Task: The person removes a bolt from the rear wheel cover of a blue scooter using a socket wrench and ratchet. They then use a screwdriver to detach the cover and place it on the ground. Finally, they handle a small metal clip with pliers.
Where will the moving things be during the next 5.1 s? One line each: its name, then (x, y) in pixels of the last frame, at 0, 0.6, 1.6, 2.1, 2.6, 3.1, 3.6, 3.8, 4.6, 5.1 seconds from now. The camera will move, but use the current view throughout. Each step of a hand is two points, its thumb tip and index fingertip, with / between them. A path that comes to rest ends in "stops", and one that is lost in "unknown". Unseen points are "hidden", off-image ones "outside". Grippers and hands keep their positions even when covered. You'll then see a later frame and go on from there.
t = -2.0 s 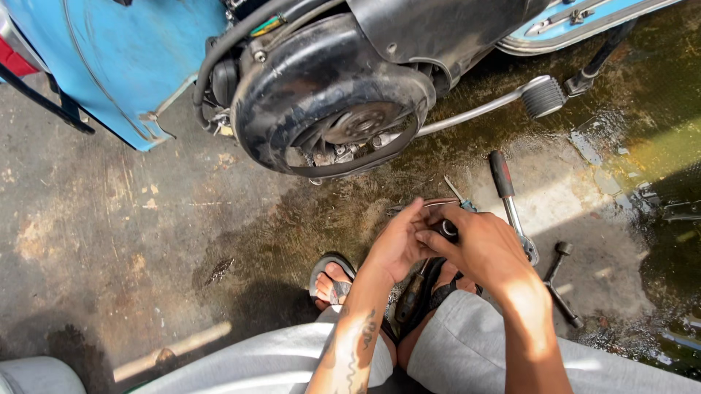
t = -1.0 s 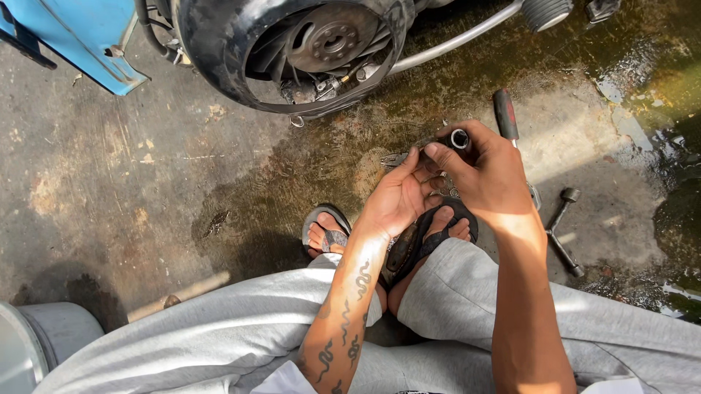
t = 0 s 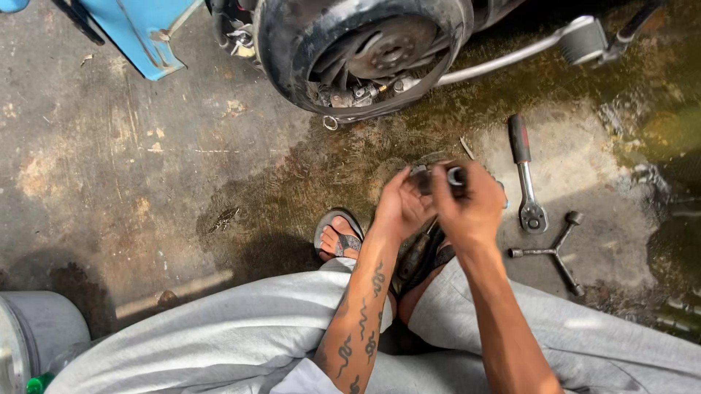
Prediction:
dark metal socket with extension: (447, 178) (455, 172) (486, 201) (495, 210) stops
small metal nut: hidden hidden (453, 165) (465, 197) (465, 181) (447, 161) (428, 167) (431, 161) (392, 92) (392, 55)
left hand: (408, 167)/(425, 172) (408, 152)/(427, 156) (458, 178)/(487, 137) (470, 219)/(499, 148) (462, 199)/(494, 146) (459, 177)/(473, 110) (427, 162)/(433, 164) (427, 158)/(432, 152) (386, 102)/(387, 91) (388, 95)/(384, 68)
right hand: (432, 172)/(442, 171) (465, 159)/(465, 159) (504, 196)/(510, 208) (506, 196)/(521, 206) (540, 154)/(541, 134) (466, 177)/(460, 158) (429, 176)/(435, 172) (424, 169)/(429, 150) (393, 99)/(401, 84) (400, 62)/(405, 55)

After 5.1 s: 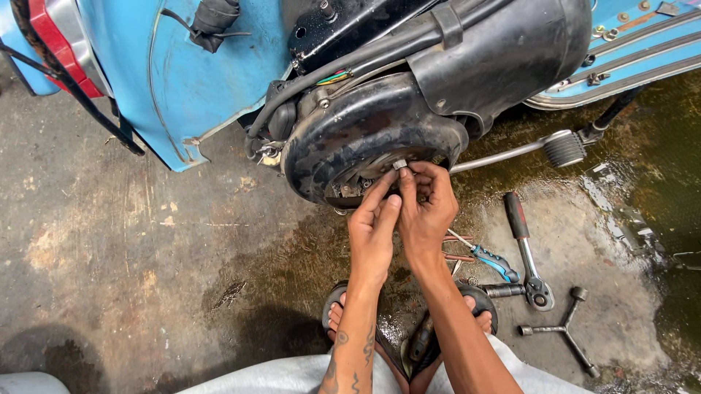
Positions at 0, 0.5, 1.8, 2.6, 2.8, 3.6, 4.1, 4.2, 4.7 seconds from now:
left hand: (397, 198)/(392, 173) (401, 202)/(391, 171) (407, 205)/(392, 169) (391, 165)/(381, 180) (392, 164)/(380, 180) (435, 255)/(429, 263) (431, 257)/(430, 266) (433, 258)/(432, 267) (440, 252)/(442, 253)
right hand: (407, 170)/(411, 165) (405, 178)/(403, 165) (405, 184)/(402, 160) (405, 163)/(404, 179) (402, 162)/(401, 176) (496, 272)/(500, 269) (536, 291)/(531, 275) (512, 294)/(502, 278) (500, 287)/(509, 278)

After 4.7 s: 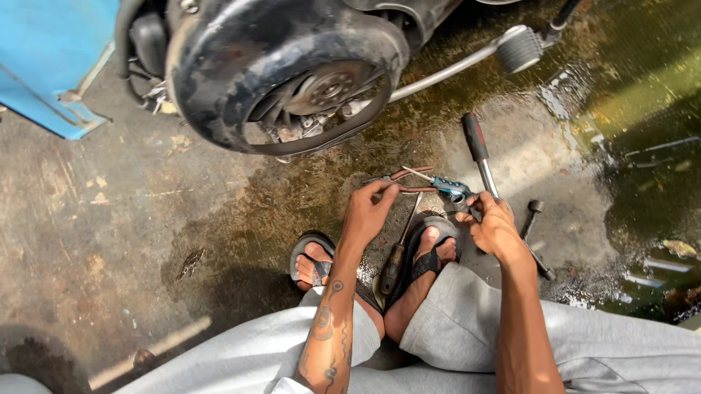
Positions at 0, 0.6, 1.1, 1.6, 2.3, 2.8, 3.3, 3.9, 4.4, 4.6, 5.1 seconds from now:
dark metal socket with extension: (464, 208) (354, 172) (312, 115) (305, 108) (297, 103) (294, 104) (306, 103) (293, 97) (302, 101) (296, 100) (302, 102)
left hand: (396, 190)/(398, 190) (355, 154)/(356, 151) (339, 127)/(332, 109) (336, 123)/(331, 107) (323, 123)/(323, 111) (319, 120)/(323, 115) (326, 113)/(335, 118) (329, 111)/(335, 119) (328, 110)/(336, 117) (326, 110)/(335, 113) (328, 108)/(334, 109)
right hand: (460, 215)/(470, 205) (367, 185)/(368, 175) (343, 140)/(349, 121) (341, 136)/(347, 118) (335, 119)/(336, 122) (345, 108)/(323, 143) (340, 122)/(343, 133) (342, 110)/(341, 131) (341, 117)/(347, 140) (352, 108)/(339, 146) (340, 117)/(348, 134)

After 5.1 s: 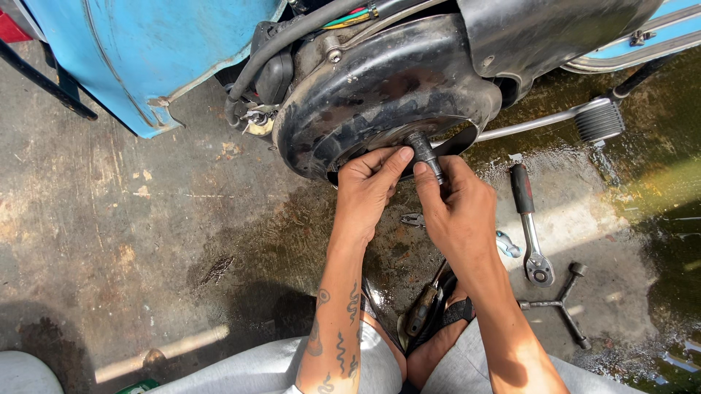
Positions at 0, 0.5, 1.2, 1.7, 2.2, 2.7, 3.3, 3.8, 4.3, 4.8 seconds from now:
left hand: (409, 149)/(411, 150) (406, 148)/(410, 155) (407, 147)/(409, 159) (407, 146)/(409, 161) (409, 146)/(410, 158) (406, 145)/(408, 159) (406, 145)/(408, 159) (406, 146)/(407, 160) (414, 160)/(414, 170) (409, 160)/(415, 166)
right hand: (426, 162)/(427, 178) (438, 154)/(415, 188) (435, 157)/(418, 186) (432, 158)/(423, 180) (431, 156)/(415, 181) (428, 154)/(414, 191) (426, 154)/(417, 184) (421, 153)/(413, 190) (427, 173)/(422, 211) (423, 169)/(422, 205)

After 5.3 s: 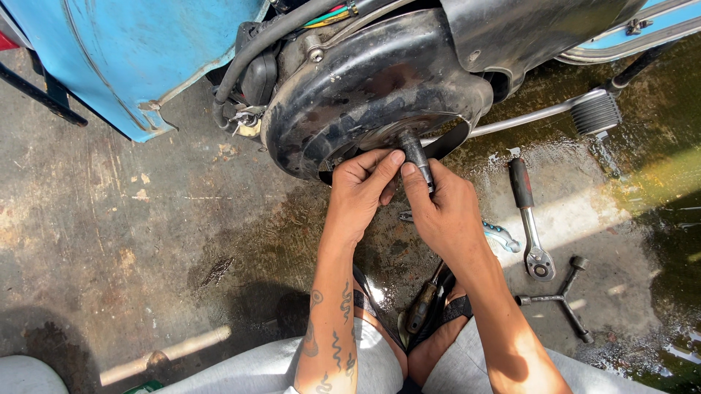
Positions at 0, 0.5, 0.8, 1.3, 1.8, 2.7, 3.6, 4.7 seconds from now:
dark metal socket with extension: (416, 156) (412, 147) (411, 144) (410, 154) (415, 153) (410, 145) (405, 145) (412, 152)
left hand: (399, 156)/(407, 155) (396, 148)/(404, 149) (394, 147)/(405, 154) (396, 144)/(402, 169) (398, 140)/(399, 169) (388, 140)/(392, 148) (342, 152)/(342, 144) (345, 174)/(337, 149)
right hand: (415, 163)/(414, 193) (418, 155)/(404, 190) (415, 144)/(409, 187) (419, 145)/(409, 185) (415, 149)/(416, 183) (418, 146)/(405, 189) (413, 136)/(395, 165) (423, 124)/(395, 154)

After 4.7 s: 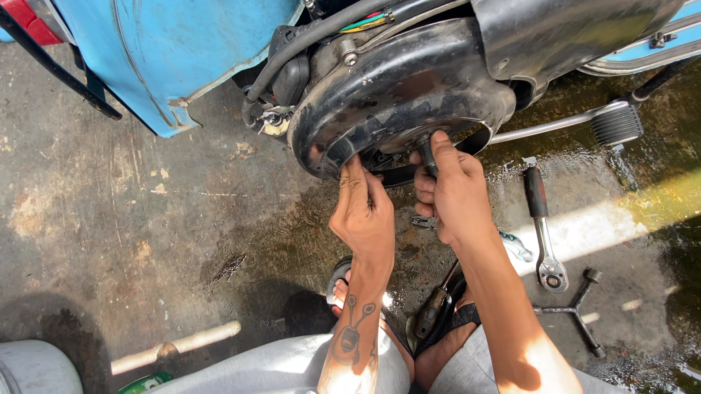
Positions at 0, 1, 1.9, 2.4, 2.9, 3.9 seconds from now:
dark metal socket with extension: (427, 156) (432, 157) (427, 149) (431, 151) (424, 144) (426, 141)
right hand: (439, 130)/(410, 158) (440, 143)/(417, 161) (433, 140)/(415, 164) (421, 154)/(428, 161) (429, 134)/(413, 167) (394, 148)/(407, 159)

